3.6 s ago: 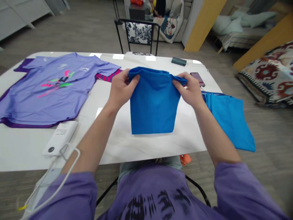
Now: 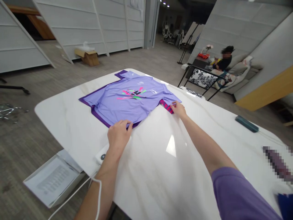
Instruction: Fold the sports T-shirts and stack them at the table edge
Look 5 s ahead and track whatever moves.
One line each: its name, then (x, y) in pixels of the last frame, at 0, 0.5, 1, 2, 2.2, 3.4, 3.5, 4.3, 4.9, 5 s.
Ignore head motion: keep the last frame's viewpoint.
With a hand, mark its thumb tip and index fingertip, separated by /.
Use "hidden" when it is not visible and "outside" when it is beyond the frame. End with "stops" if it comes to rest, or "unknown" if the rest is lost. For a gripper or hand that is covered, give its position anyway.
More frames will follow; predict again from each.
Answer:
lavender printed T-shirt: (130, 98) (137, 99) (198, 163) outside (221, 207) (232, 188) (252, 205) outside outside outside
left hand: (131, 124)/(131, 124) (140, 126)/(140, 125) outside (199, 139)/(196, 128) (189, 129)/(184, 120) (203, 122)/(199, 116) (203, 141)/(200, 131) (155, 209)/(152, 201) (141, 211)/(142, 207) (145, 211)/(143, 204)
right hand: (171, 106)/(172, 104) (184, 97)/(184, 95) (236, 140)/(243, 139) (271, 178)/(260, 166) (256, 162)/(251, 159) (242, 142)/(239, 136) (242, 161)/(243, 151) outside outside outside

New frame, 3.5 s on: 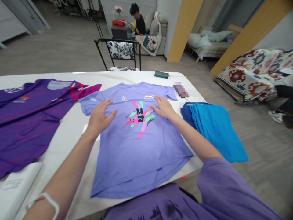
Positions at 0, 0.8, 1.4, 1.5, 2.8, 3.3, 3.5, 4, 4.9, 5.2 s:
lavender printed T-shirt: (139, 134) (139, 136) (139, 137) (137, 140) (124, 144) (128, 142) (128, 143) (151, 137) (146, 138) (140, 135)
left hand: (116, 112)/(114, 105) (92, 196)/(93, 191) (82, 209)/(84, 205) (82, 207)/(83, 203) (82, 204)/(81, 208) (89, 203)/(86, 198) (86, 203)/(84, 196) (150, 205)/(153, 186) (138, 184)/(138, 159) (135, 186)/(129, 156)
right hand: (151, 106)/(154, 98) (191, 159)/(188, 156) (197, 164)/(195, 160) (190, 162)/(187, 155) (83, 112)/(87, 112) (77, 110)/(84, 108) (76, 98)/(82, 101) (152, 91)/(153, 89) (121, 86)/(125, 88) (120, 86)/(120, 86)

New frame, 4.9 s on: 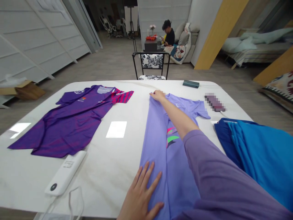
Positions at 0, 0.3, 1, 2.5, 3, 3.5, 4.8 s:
lavender printed T-shirt: (170, 150) (163, 144) (169, 149) (155, 148) (156, 149) (155, 149) (155, 181)
left hand: (160, 201)/(163, 173) (156, 202)/(154, 166) (157, 196)/(160, 168) (164, 211)/(171, 204) (156, 179)/(151, 177) (154, 186)/(154, 178) outside
right hand: (151, 93)/(154, 94) (148, 92)/(149, 92) (147, 103)/(148, 97) unknown

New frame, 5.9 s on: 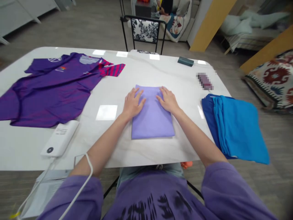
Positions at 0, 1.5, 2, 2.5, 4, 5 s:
lavender printed T-shirt: (152, 113) (292, 113) (236, 128) (244, 124) stops
dark purple T-shirt with pink striped sleeve: (53, 92) (53, 92) (53, 92) (53, 92) (53, 92) (144, 124)
right hand: (157, 96)/(159, 88) outside (246, 121)/(252, 112) (216, 127)/(215, 115) (174, 85)/(177, 78) (167, 73)/(169, 70)

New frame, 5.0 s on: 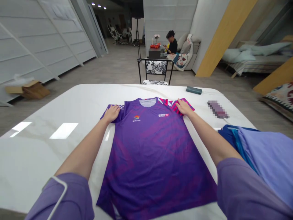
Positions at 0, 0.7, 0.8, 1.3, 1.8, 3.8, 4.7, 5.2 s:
dark purple T-shirt with pink striped sleeve: (153, 153) (155, 148) (155, 152) (157, 163) (152, 148) (165, 155) (170, 150) (166, 148)
left hand: (120, 107)/(119, 106) (136, 160)/(132, 143) (133, 178)/(129, 159) (109, 174)/(112, 155) (127, 106)/(121, 106) (175, 205)/(175, 199) (174, 164)/(173, 153) (232, 211)/(221, 192)
right hand: (177, 103)/(179, 99) (181, 157)/(183, 137) (185, 174)/(187, 150) (192, 150)/(193, 134) (189, 106)/(192, 103) unknown

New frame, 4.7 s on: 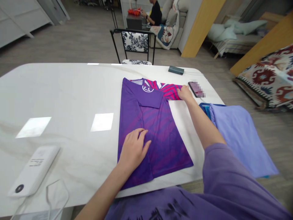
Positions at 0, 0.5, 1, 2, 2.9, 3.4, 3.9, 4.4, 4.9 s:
dark purple T-shirt with pink striped sleeve: (149, 131) (145, 130) (145, 128) (142, 130) (141, 130) (139, 132) (143, 147) (142, 192) (146, 130)
left hand: (151, 143)/(151, 134) (197, 169)/(190, 158) (176, 165)/(183, 164) (147, 163)/(146, 147) (150, 168)/(149, 146) (141, 179)/(139, 156) (116, 202)/(132, 193) outside (130, 107)/(122, 105)
right hand: (176, 88)/(181, 86) (178, 88)/(180, 85) (170, 73)/(167, 71) (150, 93)/(153, 89) (133, 109)/(130, 99) (148, 145)/(143, 126) (175, 184)/(161, 181) outside/(186, 208) (155, 104)/(160, 103)

